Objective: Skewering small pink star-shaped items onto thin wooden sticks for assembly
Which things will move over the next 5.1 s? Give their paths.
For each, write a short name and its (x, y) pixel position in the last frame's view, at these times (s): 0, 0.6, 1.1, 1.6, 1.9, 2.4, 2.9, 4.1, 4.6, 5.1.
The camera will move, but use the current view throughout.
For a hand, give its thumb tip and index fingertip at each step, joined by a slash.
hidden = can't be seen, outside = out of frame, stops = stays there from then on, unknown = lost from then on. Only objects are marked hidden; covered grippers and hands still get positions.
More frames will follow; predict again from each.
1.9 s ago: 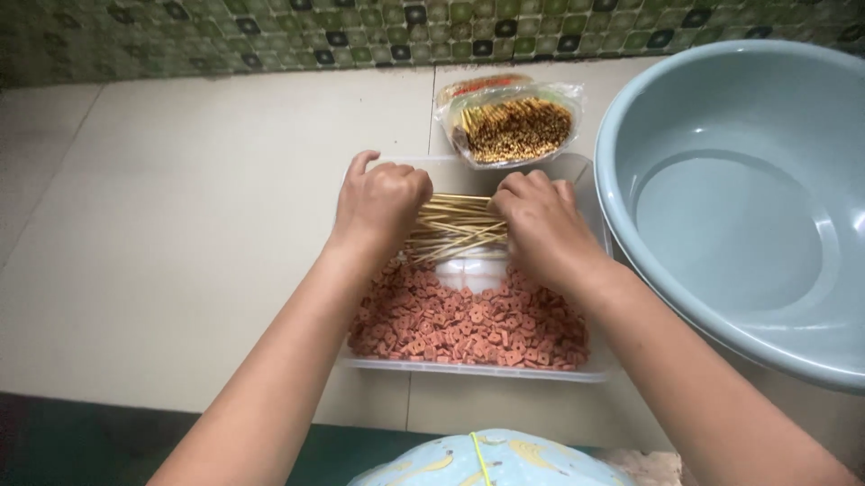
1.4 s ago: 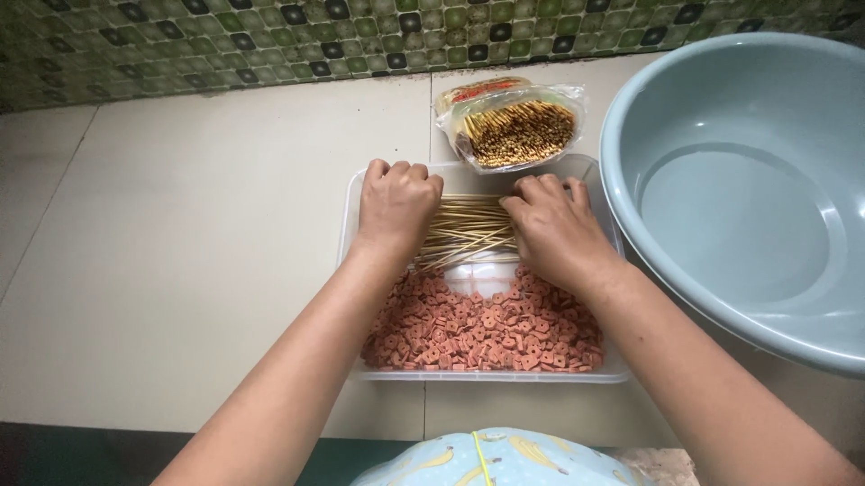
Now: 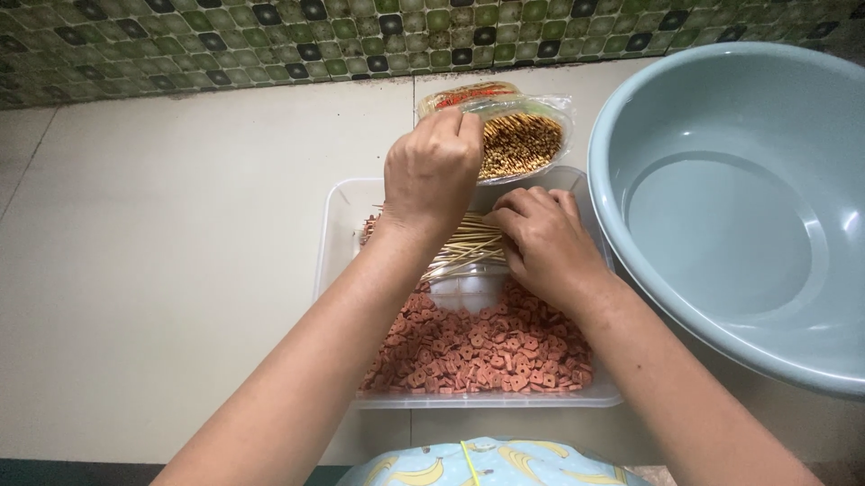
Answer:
thin wooden skewer: hidden hidden (415, 244) (433, 262) (431, 267) (425, 273) (427, 269) (459, 225) (453, 231) (452, 231)
left hand: (458, 125)/(463, 132) (471, 223)/(506, 228) (317, 229)/(358, 194) (517, 382)/(498, 334) (525, 378)/(503, 341) (525, 371)/(511, 357) (493, 356)/(498, 356) (461, 269)/(467, 261) (391, 210)/(388, 193) (383, 202)/(374, 191)
right hand: (506, 240)/(495, 231) (511, 219)/(495, 175) (493, 292)/(476, 266) (520, 285)/(495, 278) (517, 288)/(496, 284) (509, 289)/(491, 290) (513, 285)/(488, 283) (534, 272)/(482, 231) (531, 277)/(479, 239) (532, 278)/(480, 241)

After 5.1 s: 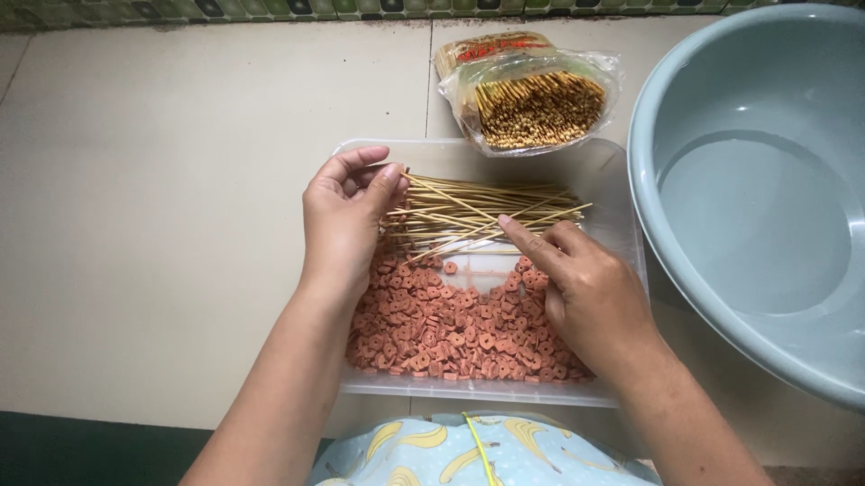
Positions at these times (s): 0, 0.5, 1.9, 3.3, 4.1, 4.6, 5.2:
left hand: (396, 168)/(385, 155) (414, 176)/(411, 162) (405, 171)/(405, 151) (460, 184)/(447, 176) (480, 98)/(495, 103) (527, 44)/(523, 67) (367, 138)/(398, 136)
right hand: (557, 265)/(504, 220) (558, 263)/(510, 223) (561, 264)/(510, 224) (540, 256)/(518, 222) (541, 263)/(517, 230) (550, 264)/(517, 227) (547, 255)/(525, 216)

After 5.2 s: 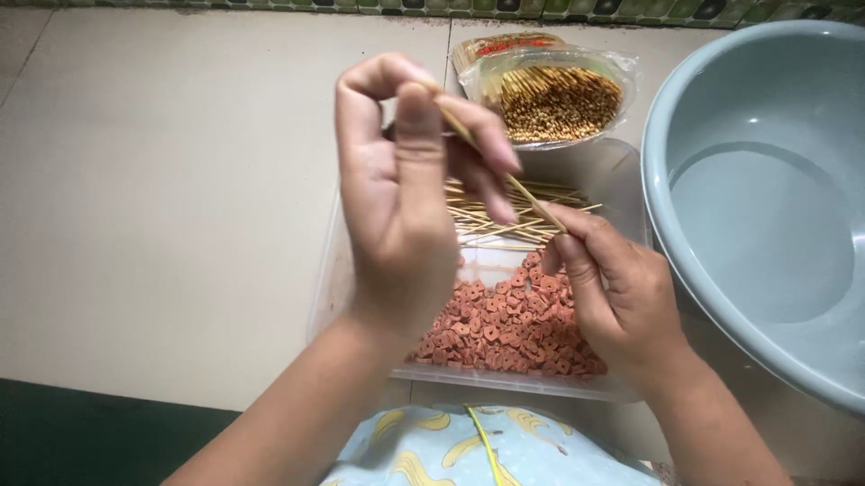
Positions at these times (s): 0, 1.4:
thin wooden skewer: (503, 173) (479, 176)
left hand: (413, 95)/(438, 102) (521, 365)/(525, 355)
right hand: (563, 245)/(543, 206) (550, 238)/(523, 204)

